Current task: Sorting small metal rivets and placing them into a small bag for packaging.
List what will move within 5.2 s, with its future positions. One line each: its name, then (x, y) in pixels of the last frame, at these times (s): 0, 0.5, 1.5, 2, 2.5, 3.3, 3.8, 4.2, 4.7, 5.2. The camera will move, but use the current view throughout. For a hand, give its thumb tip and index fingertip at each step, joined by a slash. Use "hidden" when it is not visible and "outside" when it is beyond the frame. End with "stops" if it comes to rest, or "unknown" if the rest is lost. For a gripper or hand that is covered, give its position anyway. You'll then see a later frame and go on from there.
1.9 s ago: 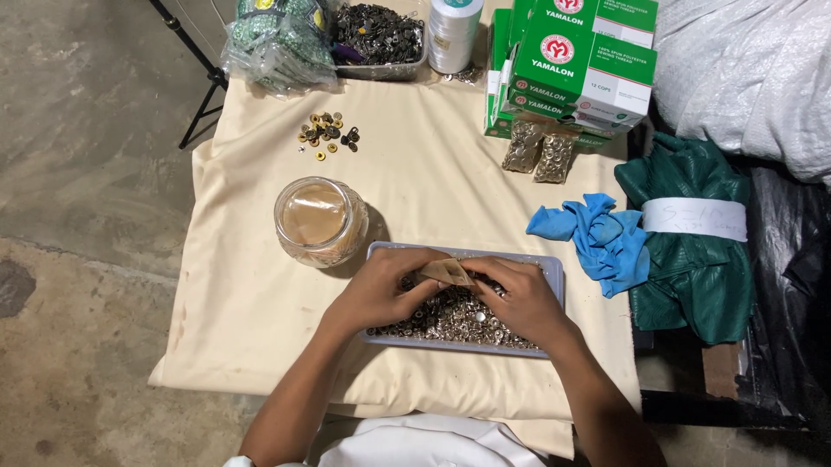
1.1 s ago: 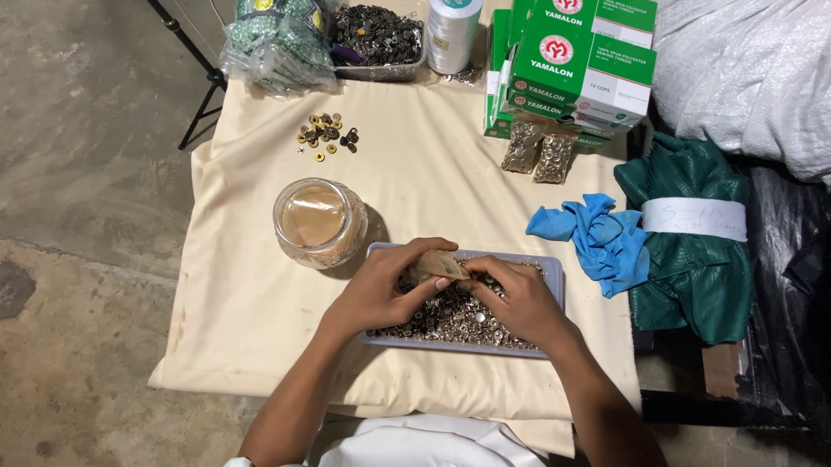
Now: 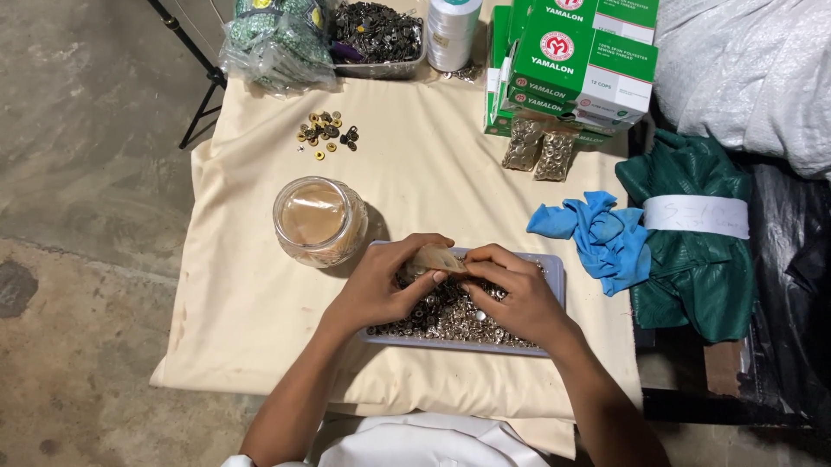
left hand: (442, 273)/(451, 240) (450, 291)/(456, 261) (449, 290)/(444, 263) (451, 291)/(449, 256) (443, 276)/(450, 231) (438, 270)/(449, 235) (429, 271)/(448, 238) (435, 271)/(451, 250) (438, 271)/(448, 244) (442, 267)/(444, 254)
right hand: (469, 285)/(459, 273) (479, 273)/(473, 266) (465, 292)/(451, 280) (462, 307)/(450, 298) (466, 280)/(453, 274) (467, 274)/(455, 270) (470, 278)/(457, 274) (467, 283)/(452, 279) (463, 290)/(447, 283) (459, 294)/(449, 282)

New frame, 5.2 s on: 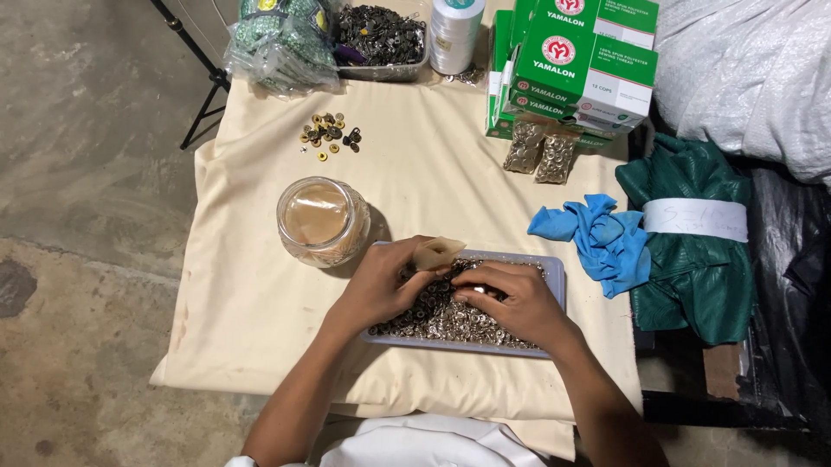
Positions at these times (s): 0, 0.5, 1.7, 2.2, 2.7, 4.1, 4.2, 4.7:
right hand: (460, 293)/(451, 282) (470, 285)/(454, 281) (459, 304)/(450, 297) (486, 267)/(463, 268) (477, 288)/(459, 271) (492, 279)/(468, 260) (486, 280)/(466, 262) (475, 285)/(465, 275)

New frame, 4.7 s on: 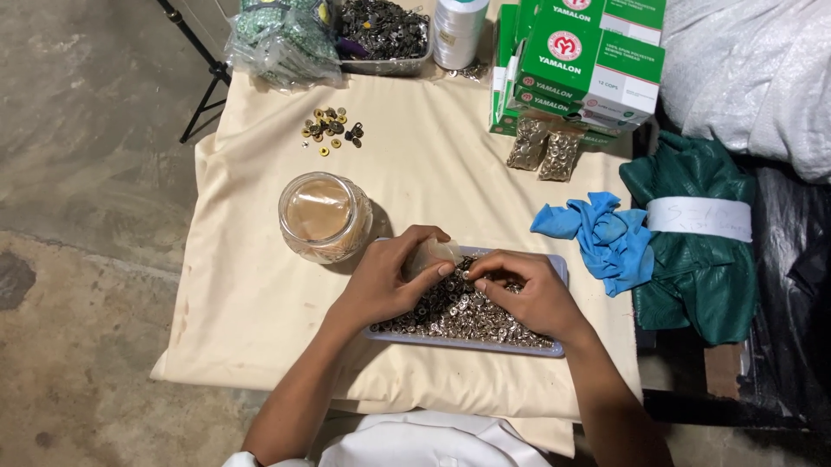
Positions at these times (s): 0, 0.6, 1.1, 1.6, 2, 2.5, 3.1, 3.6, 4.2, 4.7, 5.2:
small clear plastic bag: (431, 258) (432, 258) (433, 257) (432, 258) (435, 260) (445, 278) (448, 285) (448, 283) (446, 282) (448, 282) (441, 272)
left hand: (448, 272)/(446, 238) (449, 271)/(447, 241) (448, 272)/(446, 241) (449, 269)/(447, 240) (451, 275)/(449, 244) (458, 291)/(454, 268) (460, 301)/(457, 275) (460, 300)/(458, 271) (458, 301)/(455, 272) (459, 300)/(457, 271) (457, 289)/(458, 262)
right hand: (477, 283)/(467, 273) (475, 293)/(455, 286) (467, 294)/(455, 290) (455, 307)/(451, 305) (471, 288)/(460, 277) (474, 289)/(474, 278) (481, 278)/(479, 273) (476, 282)/(477, 265) (475, 283)/(470, 274) (484, 273)/(475, 268) (478, 277)/(470, 271)

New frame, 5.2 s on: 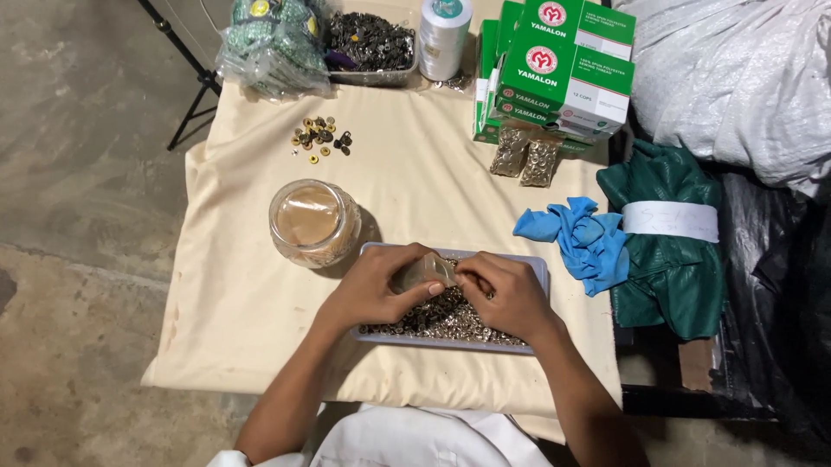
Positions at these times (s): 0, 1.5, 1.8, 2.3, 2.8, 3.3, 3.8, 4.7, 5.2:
right hand: (462, 277)/(454, 271) (460, 287)/(446, 281) (457, 290)/(447, 276) (464, 282)/(450, 265) (464, 279)/(456, 263) (463, 279)/(449, 269) (467, 275)/(467, 254) (459, 282)/(456, 279) (455, 280)/(449, 277)

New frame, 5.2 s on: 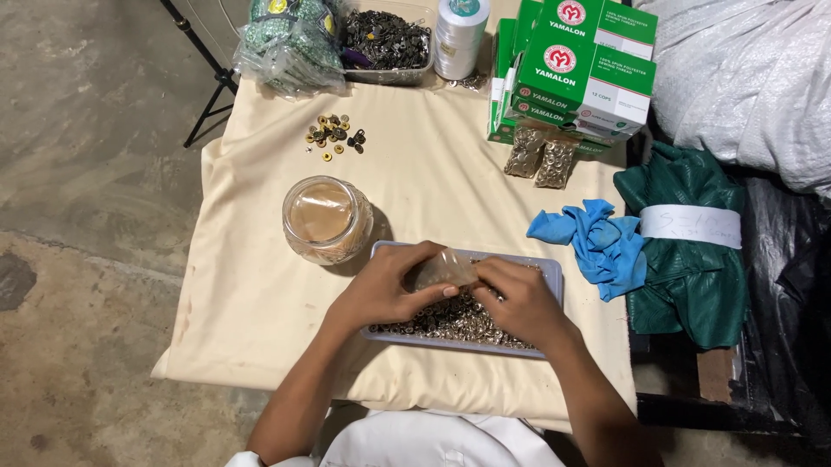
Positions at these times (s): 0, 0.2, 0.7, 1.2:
small clear plastic bag: (441, 271) (442, 257) (444, 253) (445, 262)
left hand: (452, 291)/(455, 261) (447, 278)/(452, 236) (445, 273)/(451, 230) (442, 272)/(451, 243)
right hand: (468, 280)/(462, 278) (448, 314)/(451, 291) (464, 295)/(451, 282) (482, 273)/(464, 262)

